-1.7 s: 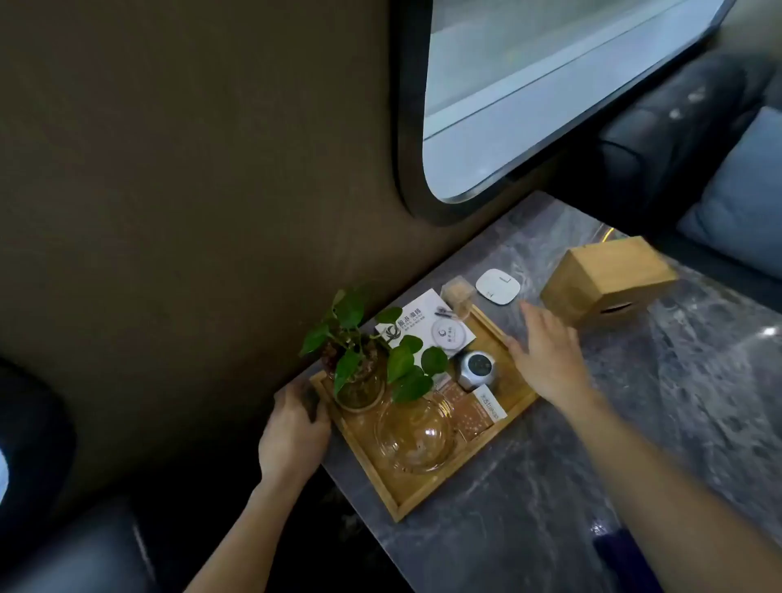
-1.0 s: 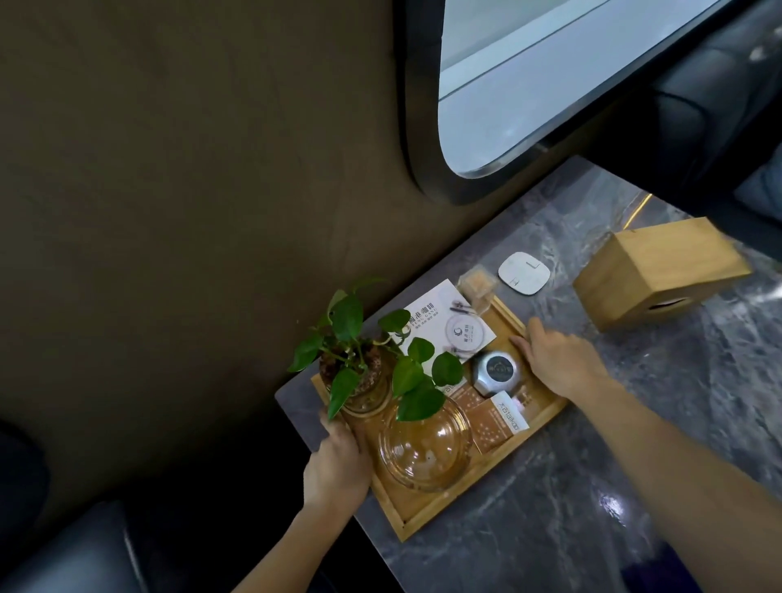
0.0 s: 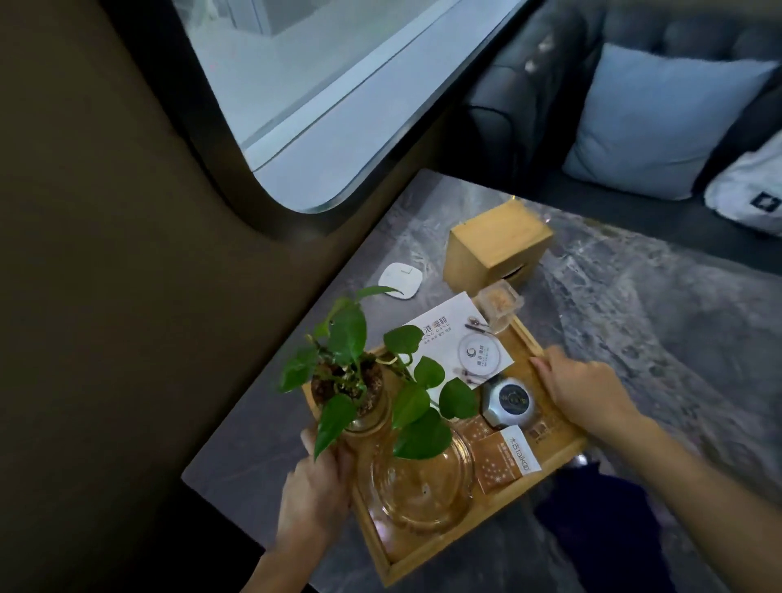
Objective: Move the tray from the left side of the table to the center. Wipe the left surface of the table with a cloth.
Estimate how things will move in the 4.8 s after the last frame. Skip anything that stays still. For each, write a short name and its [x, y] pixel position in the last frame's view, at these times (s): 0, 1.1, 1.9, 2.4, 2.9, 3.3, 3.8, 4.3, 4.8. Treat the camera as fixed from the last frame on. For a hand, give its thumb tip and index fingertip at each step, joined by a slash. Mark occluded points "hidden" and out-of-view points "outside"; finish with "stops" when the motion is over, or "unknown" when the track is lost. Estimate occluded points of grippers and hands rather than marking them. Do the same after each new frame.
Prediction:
wooden tray with plant and small items: [446, 428] [603, 371] [610, 364] stops
purple cloth: [605, 532] [605, 532] [605, 532] [580, 531] [530, 501] [462, 390] [455, 367] [334, 488] [352, 485]
left hand: [342, 445]/[332, 445] [515, 333]/[498, 323] [504, 416]/[484, 386] [500, 487]/[471, 428] [428, 483]/[411, 447] [264, 450]/[226, 434] [262, 450]/[232, 434] [244, 456]/[231, 429] [249, 448]/[231, 429]
right hand: [529, 360]/[557, 373] [705, 360]/[714, 378] [680, 426]/[698, 412] [575, 559]/[607, 494] [525, 527]/[524, 468] [449, 400]/[474, 354] [441, 355]/[445, 334] [307, 539]/[281, 507] [334, 502]/[323, 470]

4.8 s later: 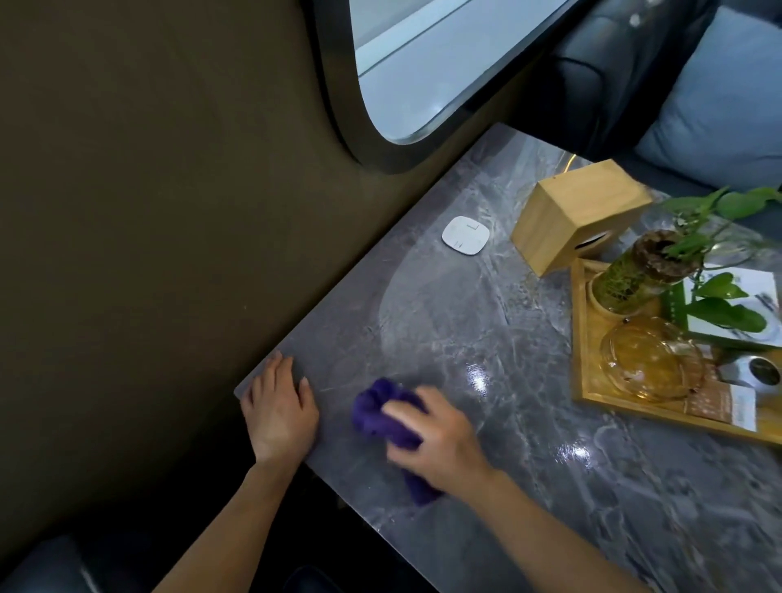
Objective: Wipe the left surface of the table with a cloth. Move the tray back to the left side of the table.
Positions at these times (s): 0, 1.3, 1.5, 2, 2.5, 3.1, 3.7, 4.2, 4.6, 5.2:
wooden tray with plant and small items: [684, 348] [684, 348] [684, 348] [684, 348] [684, 348] [684, 348] [685, 363] [688, 369] [688, 386] [542, 408]
purple cloth: [393, 428] outside [396, 544] [638, 479] [657, 515] [663, 499] stops
left hand: [301, 375]/[282, 354] [307, 370]/[288, 347] [308, 369]/[287, 347] [426, 379]/[398, 343] [595, 473]/[575, 407] [596, 425]/[573, 407] [592, 320]/[568, 313] [583, 316]/[571, 308] [567, 328]/[555, 323] [413, 381]/[400, 386]
right hand: [390, 438]/[383, 405] outside [409, 553]/[370, 510] [646, 503]/[643, 448] [654, 546]/[687, 495] [725, 508]/[709, 457] outside [781, 366]/outside outside [624, 357]/[646, 363]

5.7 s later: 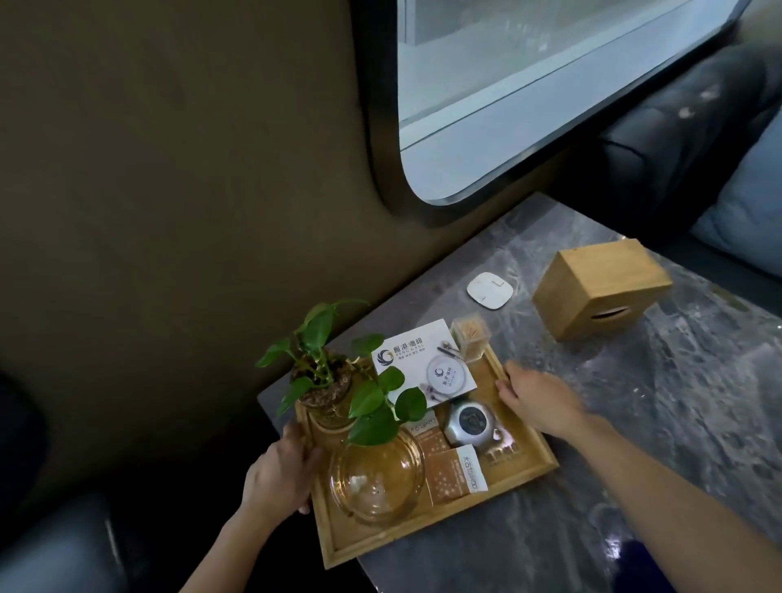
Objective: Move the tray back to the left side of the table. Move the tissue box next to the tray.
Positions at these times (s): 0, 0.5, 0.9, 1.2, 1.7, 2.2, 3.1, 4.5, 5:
wooden tray with plant and small items: [418, 446] [411, 433] [412, 431] [409, 422] [376, 397] [374, 391] [367, 382] stops
wooden tissue box: [599, 289] [599, 289] [599, 289] [599, 289] [599, 289] [599, 289] [599, 289] [522, 311] [524, 303]
left hand: [318, 439]/[306, 441] [317, 437]/[303, 439] [376, 527]/[301, 440] [382, 514]/[301, 446] [369, 497]/[293, 460] [364, 484]/[284, 433] [571, 318]/[536, 250] [515, 264]/[507, 278] [542, 333]/[481, 271]
right hand: [497, 379]/[510, 385] [478, 371]/[494, 373] [514, 476]/[502, 401] [509, 443]/[502, 374] [478, 386]/[457, 340] [475, 386]/[462, 338] [618, 300]/[644, 254] [550, 304]/[558, 331] [521, 363]/[573, 295]

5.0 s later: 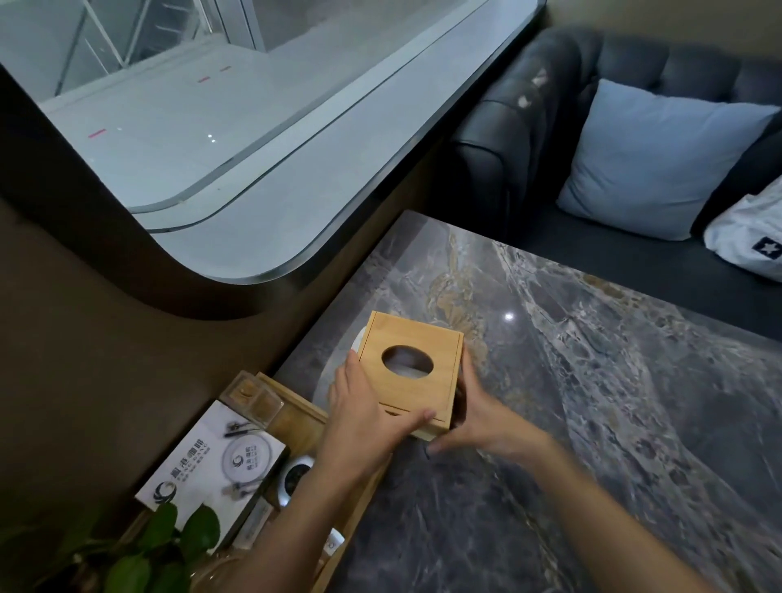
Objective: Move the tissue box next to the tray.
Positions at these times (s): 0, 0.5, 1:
wooden tissue box: [409, 370] [349, 355] [324, 344]
left hand: [435, 411]/[353, 342] [351, 354]/[290, 321] [360, 365]/[293, 319]
right hand: [422, 452]/[462, 339] [363, 431]/[405, 329] [347, 420]/[382, 324]

